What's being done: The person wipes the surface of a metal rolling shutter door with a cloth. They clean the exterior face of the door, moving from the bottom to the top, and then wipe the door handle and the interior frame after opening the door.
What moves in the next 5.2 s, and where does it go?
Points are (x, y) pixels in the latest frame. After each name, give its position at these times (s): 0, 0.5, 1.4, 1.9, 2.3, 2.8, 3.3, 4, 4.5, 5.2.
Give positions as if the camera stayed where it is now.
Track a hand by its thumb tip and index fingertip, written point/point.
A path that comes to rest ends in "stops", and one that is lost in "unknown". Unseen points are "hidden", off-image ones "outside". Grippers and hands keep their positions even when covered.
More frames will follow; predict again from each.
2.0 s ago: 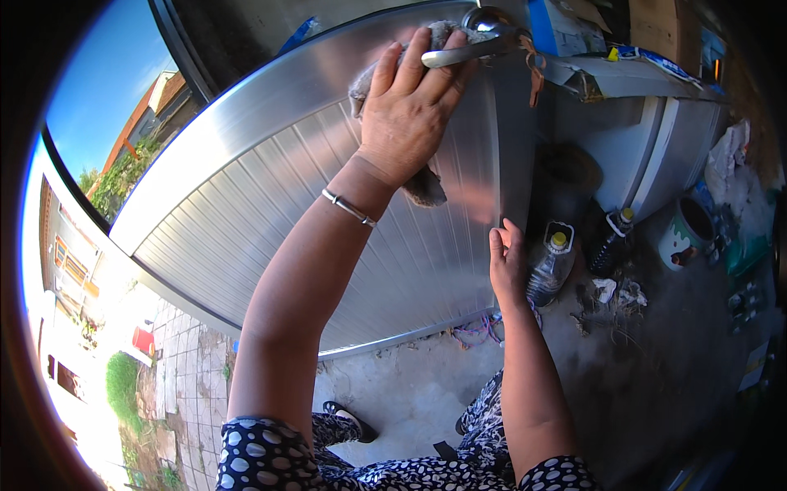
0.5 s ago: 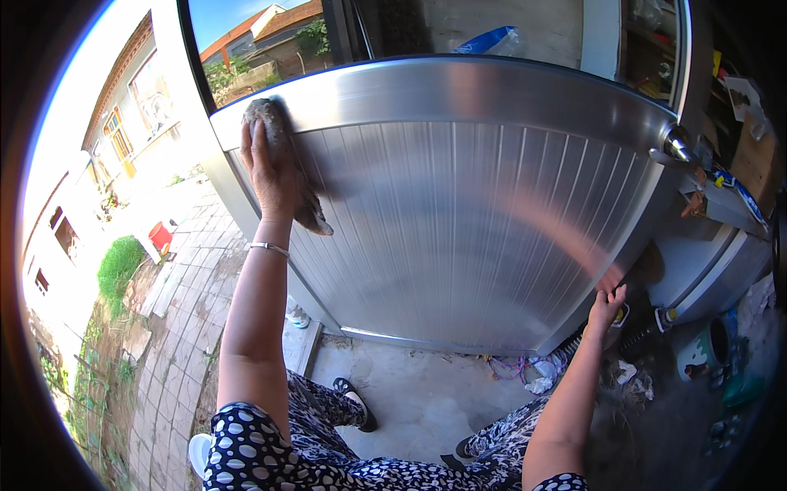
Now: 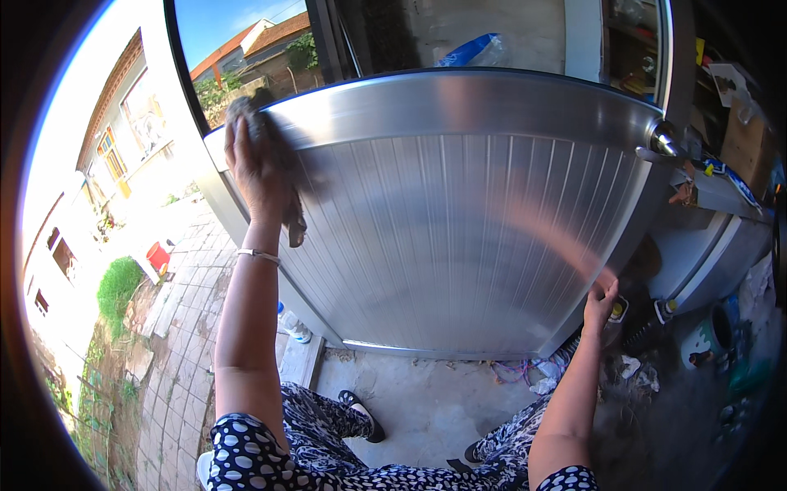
grey cleaning cloth: (267, 157) (514, 112) (512, 120) (370, 134) (267, 154) (233, 168) (453, 123) (566, 149) (491, 139) (296, 161)
left hand: (266, 139)/(247, 117) (525, 107)/(574, 93) (522, 103)/(569, 84) (365, 123)/(382, 79) (267, 137)/(243, 109) (227, 129)/(210, 111) (455, 112)/(499, 77) (586, 111)/(630, 98) (492, 116)/(534, 81) (292, 138)/(268, 105)
right hand: (594, 291)/(617, 278) (583, 290)/(609, 276) (584, 293)/(603, 279) (587, 292)/(607, 280) (590, 290)/(610, 280) (581, 289)/(600, 279) (578, 288)/(599, 280) (579, 287)/(599, 279) (582, 288)/(601, 279) (586, 291)/(607, 282)

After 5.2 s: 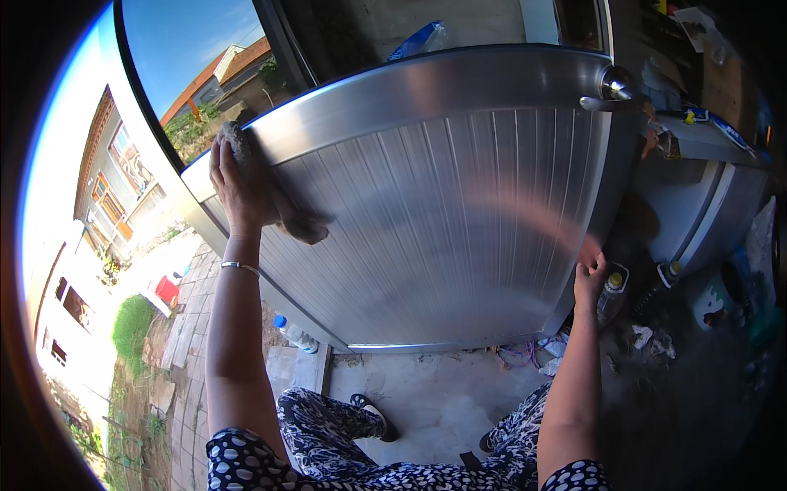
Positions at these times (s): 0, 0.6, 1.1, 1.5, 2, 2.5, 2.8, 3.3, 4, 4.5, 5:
grey cleaning cloth: (261, 184) (252, 195) (414, 140) (521, 136) (529, 168) (457, 139) (525, 120) (509, 131) (495, 139) (423, 151) (326, 168)
left hand: (255, 163)/(226, 138) (244, 169)/(214, 156) (411, 128)/(448, 93) (543, 123)/(584, 103) (543, 170)/(577, 154) (454, 117)/(468, 69) (531, 96)/(559, 61) (546, 87)/(581, 75) (520, 100)/(559, 88) (421, 126)/(459, 96) (318, 147)/(307, 112)

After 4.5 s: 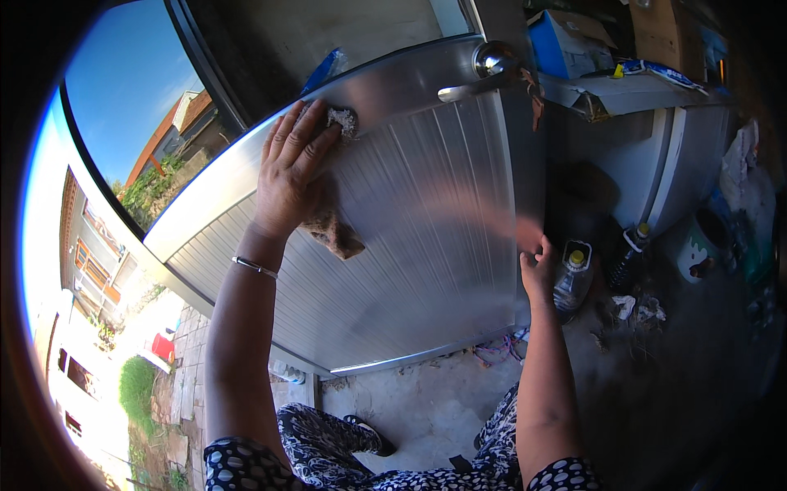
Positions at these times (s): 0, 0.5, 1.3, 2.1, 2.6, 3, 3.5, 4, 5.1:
grey cleaning cloth: (322, 184) (252, 216) (186, 265) (333, 156) (407, 117) (322, 165) (228, 222) (182, 263) (366, 153)
left hand: (320, 161)/(339, 125) (245, 198)/(223, 172) (169, 236)/(149, 234) (349, 129)/(360, 88) (428, 73)/(468, 51) (327, 129)/(329, 88) (221, 200)/(190, 182) (159, 236)/(141, 229) (385, 103)/(394, 60)

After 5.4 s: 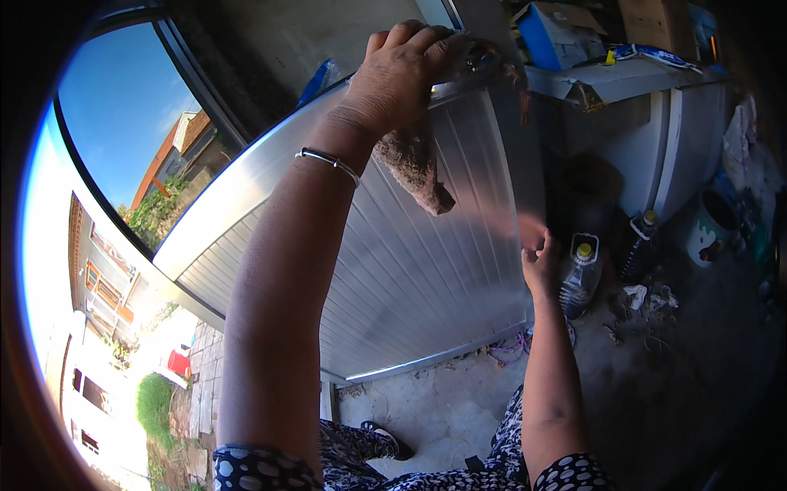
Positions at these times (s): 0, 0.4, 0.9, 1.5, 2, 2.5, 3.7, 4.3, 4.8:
grey cleaning cloth: (411, 137) (354, 176) (253, 228) (190, 279) (224, 276) (322, 201) (478, 249) (487, 247) (495, 243)
left hand: (425, 78)/(464, 41) (362, 121)/(374, 75) (239, 204)/(216, 173) (171, 258)/(152, 248) (210, 251)/(183, 244) (318, 178)/(313, 135) (497, 249)/(522, 226) (493, 226)/(492, 200) (482, 230)/(490, 215)
right hand: (524, 251)/(547, 228) (532, 249)/(551, 228) (536, 250)/(556, 228) (540, 247)/(561, 227) (533, 251)/(558, 228) (527, 250)/(552, 229) (523, 247)/(546, 229) (486, 291)/(492, 283) (509, 231)/(511, 209)

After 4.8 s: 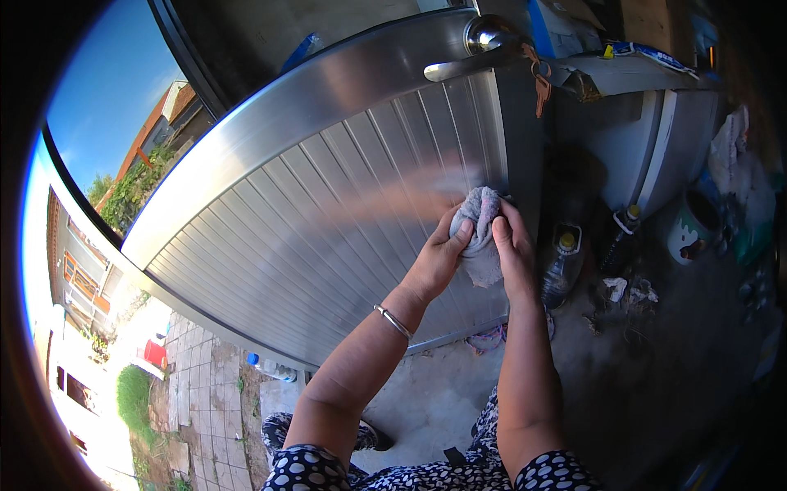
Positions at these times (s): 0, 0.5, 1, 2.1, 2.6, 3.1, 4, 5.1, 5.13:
grey cleaning cloth: (480, 231) (460, 227) (425, 205) (302, 82) (515, 18) (279, 84) (136, 240) (455, 21) (452, 20)
left hand: (467, 217)/(474, 202) (381, 285)/(360, 239) (335, 314)/(309, 281) (332, 316)/(309, 285) (324, 317)/(297, 293) (320, 323)/(296, 301) (313, 327)/(288, 307) (333, 337)/(310, 312) (333, 336)/(310, 310)
right hand: (496, 219)/(497, 195) (445, 246)/(468, 204) (421, 227)/(418, 184) (318, 103)/(280, 62) (497, 17)/outside (295, 99)/(260, 67) (156, 243)/(126, 240) (421, 21)/outside (416, 19)/outside

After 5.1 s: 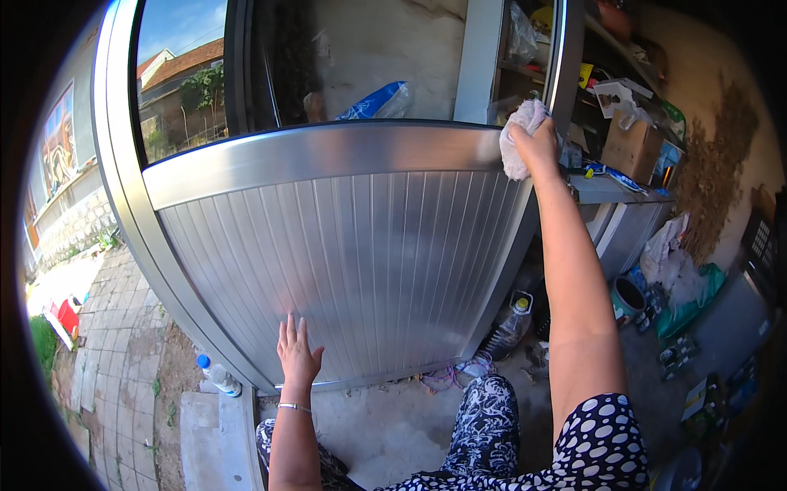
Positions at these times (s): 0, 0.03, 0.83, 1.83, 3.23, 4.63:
grey cleaning cloth: (521, 135) (520, 133) (335, 132) (380, 139) (154, 198) hidden
left hand: (319, 353)/(302, 323) (320, 351)/(303, 321) (336, 396)/(337, 373) (366, 433)/(369, 416) (333, 469)/(327, 454) (353, 230)/(339, 177)
right hand: (505, 127)/(534, 117) (503, 124)/(533, 112) (337, 170)/(326, 126) (373, 165)/(380, 117) (156, 219)/(150, 202) unknown

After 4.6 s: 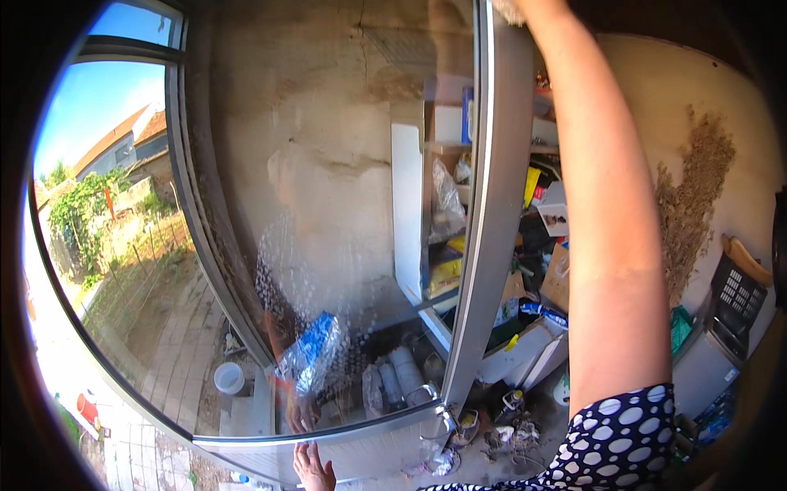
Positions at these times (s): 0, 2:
right hand: outside (445, 163)/(470, 129)

